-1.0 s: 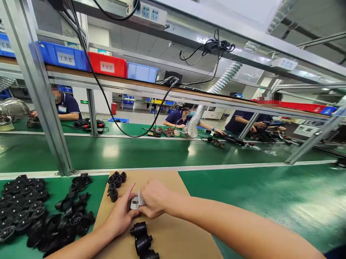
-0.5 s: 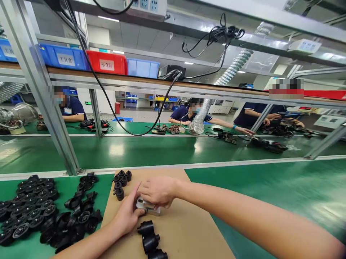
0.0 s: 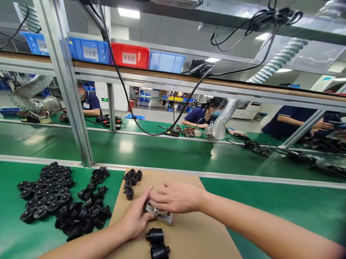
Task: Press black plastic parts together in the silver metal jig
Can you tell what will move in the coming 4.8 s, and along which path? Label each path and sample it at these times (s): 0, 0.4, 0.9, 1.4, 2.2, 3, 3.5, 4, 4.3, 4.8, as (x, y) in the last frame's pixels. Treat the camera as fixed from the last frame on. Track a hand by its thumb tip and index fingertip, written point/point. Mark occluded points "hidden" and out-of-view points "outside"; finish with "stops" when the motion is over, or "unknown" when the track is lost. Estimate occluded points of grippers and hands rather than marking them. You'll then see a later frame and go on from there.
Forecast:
silver slotted jig base: (159, 212) (154, 210) (156, 206) (156, 207) (156, 200) (156, 199) (157, 202) stops
small silver press block: (159, 206) (158, 208) (170, 186) hidden hidden (174, 193) hidden hidden hidden hidden
black cylindrical plastic part: hidden hidden (156, 201) (154, 199) (152, 220) (156, 223) stops
black cylindrical plastic part: hidden hidden hidden hidden hidden (159, 183) (158, 193) stops
left hand: (151, 217)/(152, 187) (152, 217)/(153, 187) (151, 212)/(151, 188) (150, 204)/(153, 189) (157, 220)/(159, 219) (147, 206)/(150, 188) (149, 204)/(150, 189) stops
right hand: (163, 208)/(152, 203) (163, 219)/(157, 203) (166, 195)/(168, 189) (162, 218)/(158, 202) (146, 175)/(143, 172) (162, 179)/(163, 181) (160, 191)/(160, 193) (161, 198)/(154, 189) (161, 199)/(155, 195) (159, 201)/(158, 196)

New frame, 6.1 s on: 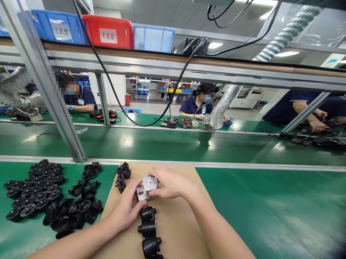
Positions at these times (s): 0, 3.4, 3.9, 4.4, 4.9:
small silver press block: (150, 183) hidden (147, 189) (148, 194) (148, 190)
right hand: (153, 195)/(152, 182) (153, 185)/(148, 191) (144, 199)/(150, 194) (156, 190)/(144, 189) (153, 200)/(149, 186)

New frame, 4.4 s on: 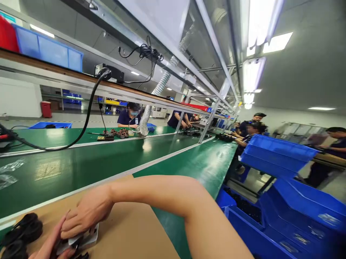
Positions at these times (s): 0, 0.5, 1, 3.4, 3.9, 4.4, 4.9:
silver slotted jig base: hidden (71, 242) (81, 233) (82, 226) (81, 230) (80, 235) hidden
small silver press block: (75, 237) (76, 231) (107, 200) stops
right hand: (86, 224)/(66, 235) (81, 241)/(75, 225) (109, 207)/(104, 198) unknown

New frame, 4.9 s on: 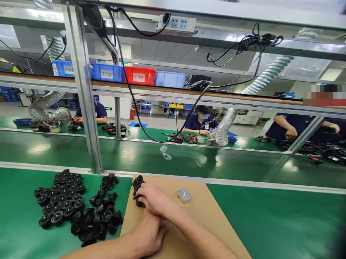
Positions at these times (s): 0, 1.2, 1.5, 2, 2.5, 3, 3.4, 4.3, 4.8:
small silver press block: (184, 195) hidden hidden hidden (184, 196) (181, 193) (171, 191) (166, 198) (166, 198)
black cylindrical plastic part: (139, 201) (168, 201) (166, 197) (166, 196) (166, 202) (166, 202) (166, 202) hidden hidden
left hand: (163, 228)/(168, 212) (159, 208)/(158, 191) (159, 204)/(156, 189) (159, 203)/(156, 189) (159, 213)/(160, 194) (160, 213)/(158, 194) (160, 213)/(160, 195) (161, 213)/(158, 191) (159, 215)/(157, 190)
right hand: (140, 198)/(135, 199) (169, 195)/(169, 199) (169, 201)/(167, 198) (170, 202)/(173, 200) (192, 207)/(178, 190) (187, 204)/(179, 190) (174, 203)/(170, 190) (166, 218)/(173, 204) (165, 207)/(170, 200)

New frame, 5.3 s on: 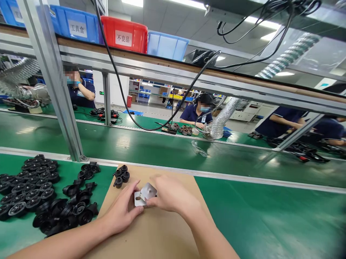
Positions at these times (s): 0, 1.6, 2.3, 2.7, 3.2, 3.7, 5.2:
silver slotted jig base: (143, 199) (145, 205) (142, 200) (142, 201) (145, 205) (146, 205) (147, 209)
small silver press block: (149, 192) hidden (146, 195) (145, 198) (145, 199) (145, 200) hidden
left hand: (139, 207)/(140, 182) (141, 209)/(143, 184) (142, 210)/(143, 182) (137, 211)/(142, 180) (137, 212)/(142, 179) (140, 219)/(140, 178) (144, 208)/(154, 199)

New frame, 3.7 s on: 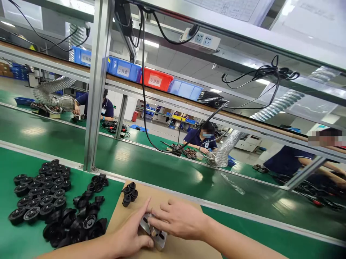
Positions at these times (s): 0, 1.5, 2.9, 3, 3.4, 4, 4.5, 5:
silver slotted jig base: (154, 231) (157, 235) (150, 222) stops
small silver press block: (154, 224) hidden hidden hidden hidden hidden (168, 207) (167, 206)
black cylindrical plastic part: hidden (153, 227) outside stops
black cylindrical plastic part: hidden hidden (154, 208) (152, 209) (153, 213) (153, 210) (152, 217) (152, 217)
left hand: (146, 246)/(149, 198) (153, 233)/(165, 224) (144, 223)/(145, 201) (144, 222)/(145, 201) (145, 221)/(145, 202) (145, 219)/(146, 201) (142, 226)/(148, 201) (144, 229)/(148, 202)
right hand: (161, 234)/(150, 218) (151, 198)/(148, 189) (156, 199)/(162, 204) (154, 199)/(160, 205) (154, 203)/(162, 209) (156, 217)/(145, 210) (171, 217)/(162, 197) (171, 221)/(167, 205)

